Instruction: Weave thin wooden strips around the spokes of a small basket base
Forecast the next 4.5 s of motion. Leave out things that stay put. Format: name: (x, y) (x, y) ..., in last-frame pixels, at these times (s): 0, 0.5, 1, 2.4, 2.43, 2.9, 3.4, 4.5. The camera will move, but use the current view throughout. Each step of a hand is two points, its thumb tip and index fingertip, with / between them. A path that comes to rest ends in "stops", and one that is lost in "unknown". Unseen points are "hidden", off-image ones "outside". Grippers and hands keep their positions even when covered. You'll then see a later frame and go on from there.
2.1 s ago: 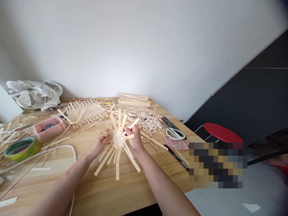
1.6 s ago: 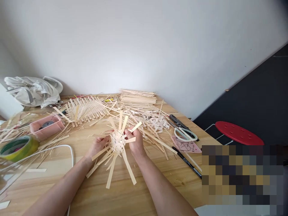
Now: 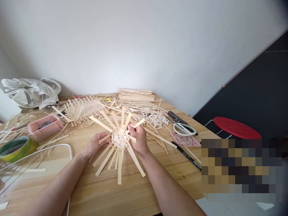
round woven basket base with spokes: (120, 139) (121, 139) (122, 138) (121, 141) (121, 141) (120, 142) (121, 144) (122, 147)
right hand: (129, 125)/(129, 129) (129, 125)/(128, 129) (130, 124)/(130, 127) (127, 126)/(127, 128) (127, 126)/(127, 128) (123, 128)/(124, 127) (120, 135)/(117, 129) (119, 135)/(115, 131)

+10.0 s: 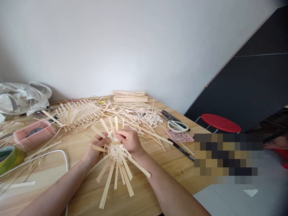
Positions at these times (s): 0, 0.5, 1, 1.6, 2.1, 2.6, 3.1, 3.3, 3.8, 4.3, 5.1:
round woven basket base with spokes: (117, 149) (118, 150) (117, 149) (117, 146) (116, 143) (116, 145) (114, 144) (114, 147) (113, 149) (110, 146) (111, 147)
right hand: (117, 133)/(117, 138) (120, 131)/(115, 132) (124, 131)/(124, 135) (125, 128)/(125, 132) (124, 128)/(123, 131) (125, 128)/(125, 133) (125, 127)/(126, 132) (125, 129)/(125, 133) (122, 129)/(123, 135) (123, 128)/(123, 132) (117, 132)/(119, 128)

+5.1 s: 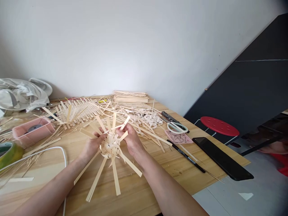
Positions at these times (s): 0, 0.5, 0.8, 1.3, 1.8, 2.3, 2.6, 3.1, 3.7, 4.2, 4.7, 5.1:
round woven basket base with spokes: (110, 146) (111, 150) (116, 142) (120, 135) (117, 135) (116, 137) (117, 137) (113, 141) (111, 142) (113, 140) stops
left hand: (109, 134)/(108, 133) (112, 138)/(111, 134) (104, 131)/(110, 128) (110, 138)/(114, 138) (108, 136)/(109, 136) (107, 137)/(108, 134) (108, 137)/(108, 133) (108, 137)/(111, 131) (106, 136)/(110, 130) (106, 137)/(108, 133) (106, 137)/(107, 136) (105, 137)/(106, 134)
right hand: (117, 131)/(119, 127) (114, 134)/(113, 134) (121, 128)/(121, 129) (126, 125)/(125, 126) (124, 126)/(123, 127) (124, 125)/(123, 128) (124, 126)/(123, 128) (120, 129)/(119, 131) (119, 129)/(118, 129) (120, 128)/(120, 129) stops

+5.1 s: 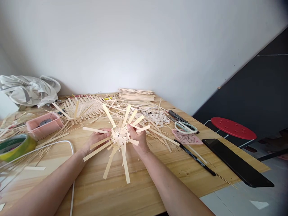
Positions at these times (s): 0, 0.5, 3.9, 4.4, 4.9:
round woven basket base with spokes: (120, 136) (118, 135) (122, 143) (124, 149) (123, 150)

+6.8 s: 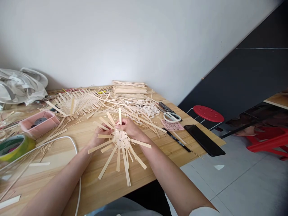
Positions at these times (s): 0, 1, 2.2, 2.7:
round woven basket base with spokes: (121, 139) (127, 129) (124, 132) (122, 133)
right hand: (115, 127)/(116, 127) (123, 118)/(124, 121) (123, 120)/(125, 121) (122, 122)/(123, 122)

